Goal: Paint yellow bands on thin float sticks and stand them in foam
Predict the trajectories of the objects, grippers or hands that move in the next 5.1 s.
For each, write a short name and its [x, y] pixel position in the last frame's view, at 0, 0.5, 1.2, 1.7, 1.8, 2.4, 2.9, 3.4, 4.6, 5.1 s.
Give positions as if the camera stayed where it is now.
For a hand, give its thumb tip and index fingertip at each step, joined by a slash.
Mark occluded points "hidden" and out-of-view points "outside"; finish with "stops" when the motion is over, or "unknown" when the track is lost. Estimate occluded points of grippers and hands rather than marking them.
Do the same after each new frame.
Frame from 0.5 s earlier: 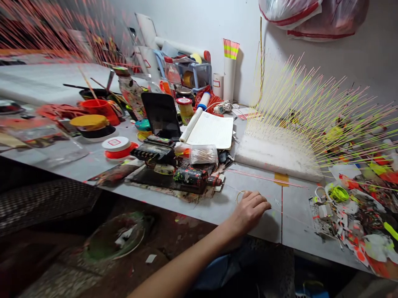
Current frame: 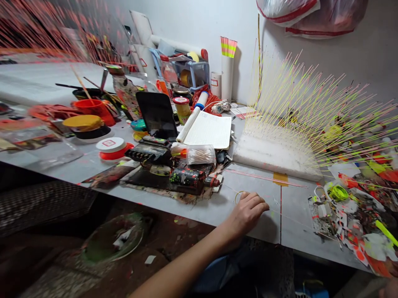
paintbrush with yellow tip: hidden outside [336, 247] [326, 246] [325, 246] [326, 244] [320, 247] [313, 241] [304, 240] [305, 241]
thin pink float stick: [266, 206] [264, 202] [267, 192] stops
left hand: [261, 206]/[267, 210] [257, 198]/[264, 202] [264, 194]/[264, 193] [263, 193]/[264, 192] [263, 193]/[264, 192] [264, 194]/[264, 193] [262, 192]/[263, 193] [258, 192]/[261, 192] [261, 193]/[264, 194] [261, 193]/[263, 194]

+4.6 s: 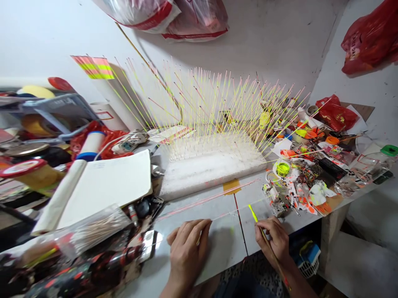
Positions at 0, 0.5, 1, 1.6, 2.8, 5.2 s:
paintbrush with yellow tip: [266, 239] [266, 241] [256, 246] [258, 245] [249, 254] [306, 166]
thin pink float stick: [212, 220] [212, 220] [210, 221] [211, 221] [210, 223] [203, 221]
left hand: [206, 224]/[210, 223] [206, 224]/[210, 224] [206, 224]/[210, 225] [204, 225]/[210, 225] [203, 227]/[210, 225] [184, 236]/[186, 231]
right hand: [259, 227]/[256, 227] [260, 230]/[257, 230] [249, 233]/[246, 234] [252, 236]/[248, 237] [243, 242]/[238, 243] [295, 159]/[298, 163]

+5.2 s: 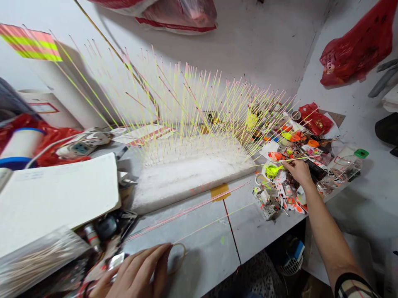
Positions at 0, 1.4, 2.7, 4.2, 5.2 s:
paintbrush with yellow tip: [292, 168] [214, 292] outside outside outside
thin pink float stick: [190, 234] [163, 260] [163, 262] [143, 278] [130, 286]
left hand: [167, 256]/[169, 249] [159, 260]/[172, 253] [155, 264]/[170, 255] [129, 282]/[153, 267] [122, 287]/[142, 272]
right hand: [283, 162]/[285, 166] [206, 269]/[198, 277] [197, 284]/[189, 290] [183, 296]/outside [171, 297]/outside

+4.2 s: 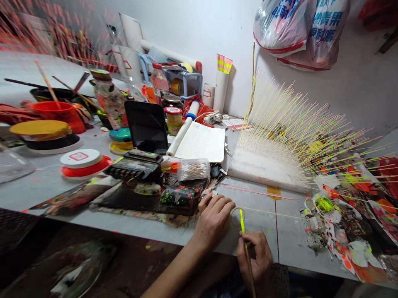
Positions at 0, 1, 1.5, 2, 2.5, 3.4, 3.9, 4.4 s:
paintbrush with yellow tip: [247, 252] [242, 247] [244, 250] [274, 270] [310, 254] [308, 251] [355, 226] [339, 211]
thin pink float stick: [248, 209] [243, 207] [245, 208] [332, 215] [308, 184] [296, 178] [268, 147] [268, 147]
thin pink float stick: [258, 193] [258, 193] [258, 193] [258, 193] [258, 193] [258, 193] [268, 190] [257, 190]
left hand: [229, 207]/[236, 208] [224, 206]/[232, 207] [222, 205]/[231, 207] [255, 204]/[258, 206] [281, 170]/[280, 173] [278, 172]/[278, 173] [264, 191]/[261, 191] [250, 189]/[245, 190]
right hand: [244, 241]/[241, 239] [241, 234]/[237, 233] [243, 243]/[237, 244] [276, 270]/[273, 278] [305, 249]/[308, 250] [303, 246]/[305, 245] [351, 221]/[346, 220] [326, 199]/[327, 201]

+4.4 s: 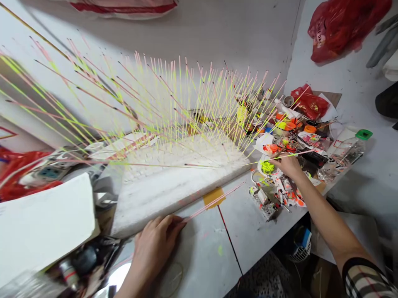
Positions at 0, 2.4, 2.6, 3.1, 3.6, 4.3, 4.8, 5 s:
paintbrush with yellow tip: [283, 163] [307, 185] [318, 209] [289, 226] [283, 232] [279, 233] [280, 228] [278, 234]
thin pink float stick: [187, 219] [162, 288] [179, 261] [188, 253] stops
left hand: [183, 221]/[181, 224] [169, 279]/[185, 268] [175, 264]/[184, 255] [181, 262]/[186, 254] stops
right hand: [269, 161]/[272, 162] [299, 186]/[299, 181] [299, 198]/[297, 194] [282, 217]/[281, 219] [277, 222]/[275, 224] [271, 222]/[268, 223] [273, 220]/[271, 221] [271, 225]/[269, 227]

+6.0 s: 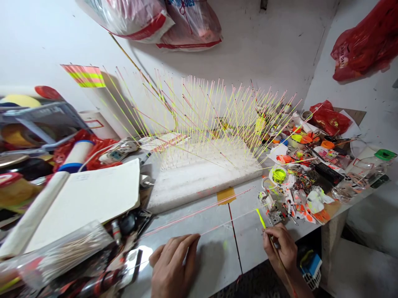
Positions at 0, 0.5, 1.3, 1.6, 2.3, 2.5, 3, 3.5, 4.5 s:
paintbrush with yellow tip: [273, 245] [267, 254] [266, 252] [256, 264] [255, 261] [253, 261] [241, 268] [243, 266] [230, 275]
right hand: [267, 235]/[264, 235] [261, 243]/[258, 244] [259, 240]/[256, 241] [250, 250]/[247, 252] [249, 247]/[245, 250] [248, 251]/[244, 253] [236, 256]/[230, 258] [238, 256]/[234, 258] [227, 265]/[221, 268]

